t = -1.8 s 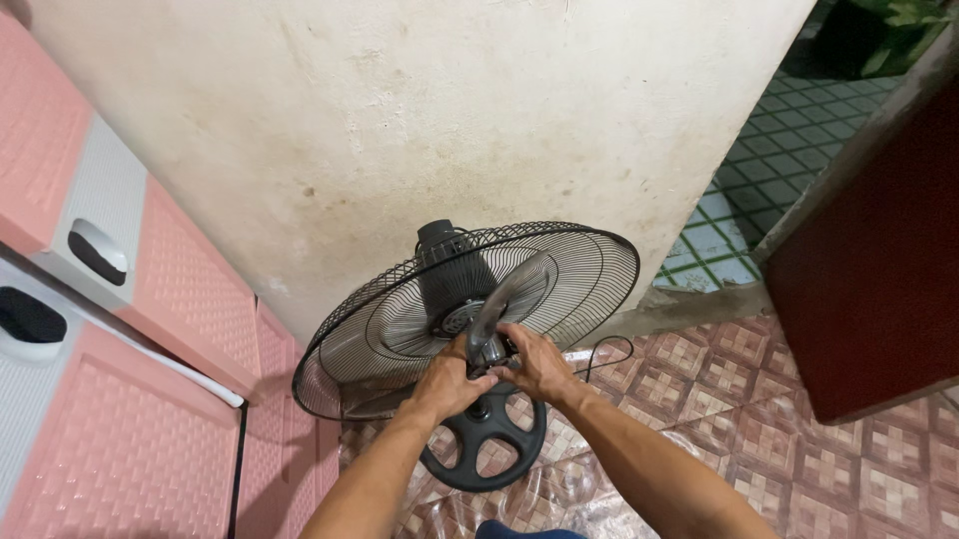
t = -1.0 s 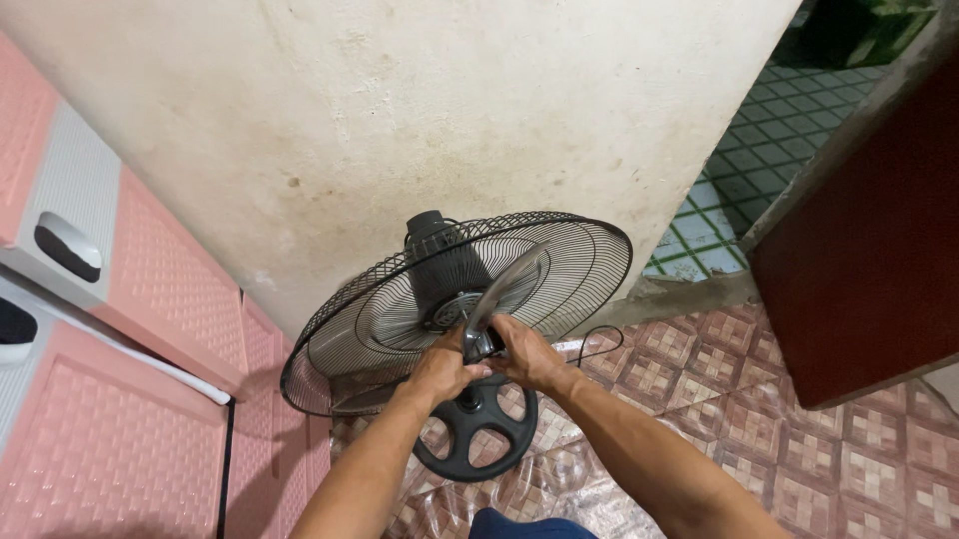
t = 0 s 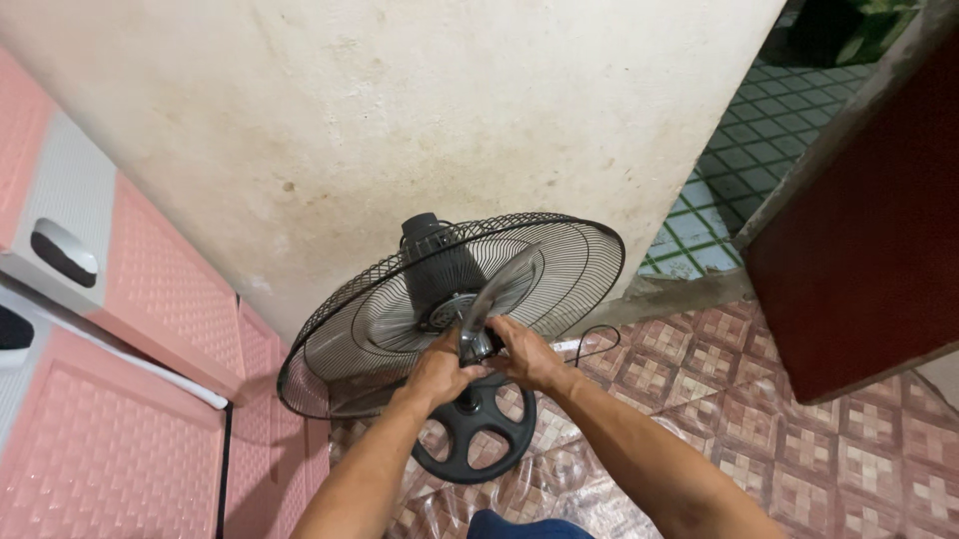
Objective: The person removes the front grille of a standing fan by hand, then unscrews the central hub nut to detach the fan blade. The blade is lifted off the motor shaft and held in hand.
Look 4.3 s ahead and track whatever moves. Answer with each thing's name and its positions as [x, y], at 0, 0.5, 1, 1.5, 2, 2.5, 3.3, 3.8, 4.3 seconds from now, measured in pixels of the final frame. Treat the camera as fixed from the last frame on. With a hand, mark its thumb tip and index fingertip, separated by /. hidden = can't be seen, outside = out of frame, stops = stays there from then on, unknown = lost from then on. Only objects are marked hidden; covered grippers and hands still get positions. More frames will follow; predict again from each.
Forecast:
left hand: [483, 371]/[467, 325] [476, 368]/[466, 328] [477, 367]/[474, 324] [455, 339]/[458, 323] [454, 318]/[456, 316] [460, 326]/[465, 317] [466, 310]/[461, 314] stops
right hand: [490, 365]/[483, 323] [491, 364]/[491, 321] [488, 365]/[494, 323] [486, 360]/[494, 319] [494, 355]/[516, 345] [497, 309]/[463, 331] [499, 311]/[464, 331] [499, 313]/[463, 328] [491, 305]/[462, 328]

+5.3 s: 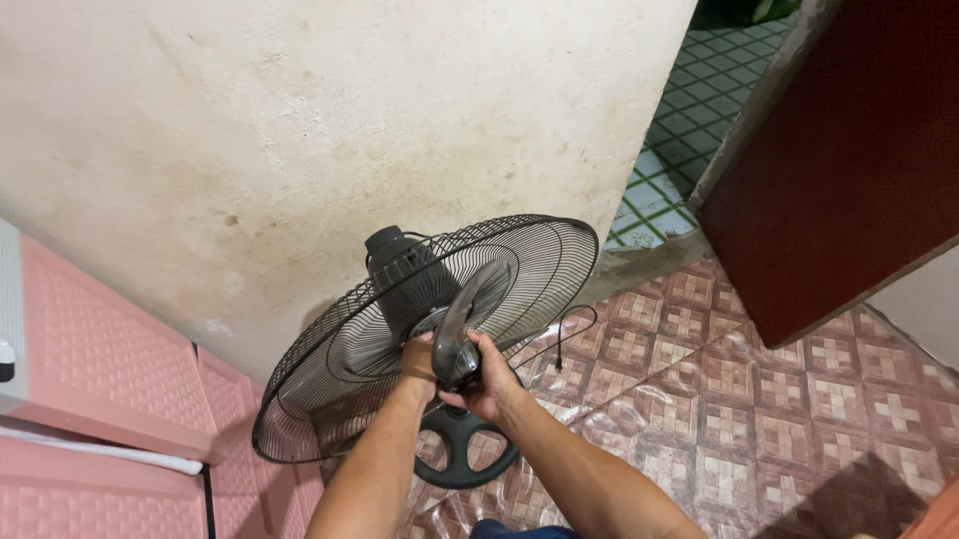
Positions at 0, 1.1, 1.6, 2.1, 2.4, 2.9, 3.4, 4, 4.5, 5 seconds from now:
translucent grey three-blade fan propeller: [457, 362] [455, 363] [453, 362] [455, 364] [457, 365] [460, 368] [476, 367] [495, 386] [495, 407] [536, 437]
left hand: [448, 331]/[455, 331] [451, 345]/[453, 337] [453, 349]/[456, 340] [453, 349]/[455, 340] [453, 352]/[454, 344] [451, 355]/[454, 345] [453, 335]/[451, 335] [453, 345]/[455, 354] [471, 392]/[461, 385] [509, 421]/[516, 436]
right hand: [471, 329]/[448, 351] [467, 331]/[451, 349] [469, 329]/[443, 353] [467, 331]/[452, 346] [469, 331]/[452, 348] [472, 333]/[454, 349] [486, 344]/[460, 357] [515, 353]/[487, 377] [517, 374]/[494, 388] [546, 405]/[520, 419]

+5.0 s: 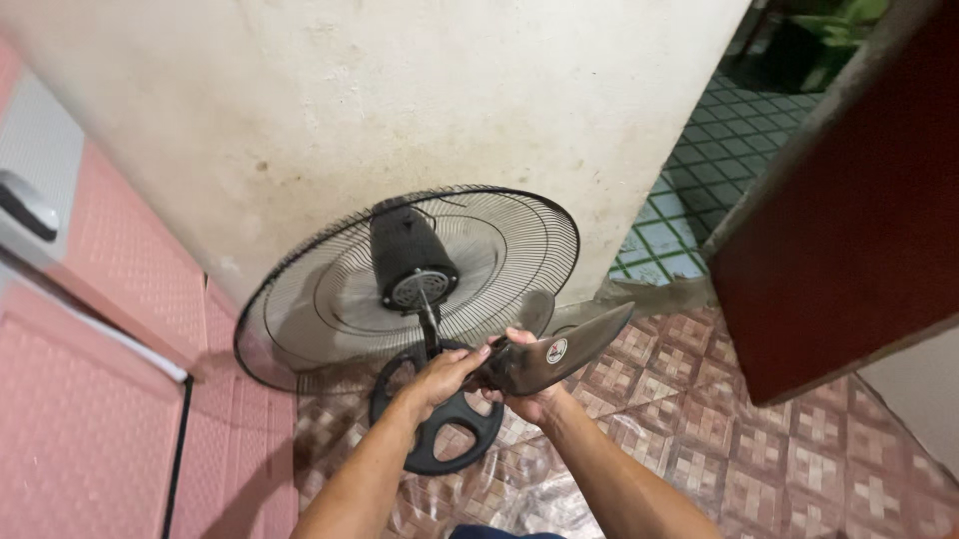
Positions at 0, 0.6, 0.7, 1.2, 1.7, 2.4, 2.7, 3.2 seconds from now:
translucent grey three-blade fan propeller: [503, 364] [508, 433] [501, 447] [465, 493] outside [436, 534] [423, 509] [409, 523]
left hand: [483, 349]/[488, 369] [493, 426]/[499, 431] [485, 439]/[487, 449] [452, 498]/[450, 483] outside/[420, 523] outside/[416, 530] [432, 535]/[411, 518] outside/[393, 530]
right hand: [514, 331]/[491, 343] [522, 396]/[484, 423] [516, 409]/[478, 437] [485, 456]/[443, 482] [452, 482]/[416, 535] [472, 471]/[436, 522] [477, 465]/[447, 491] [447, 531]/[422, 499]

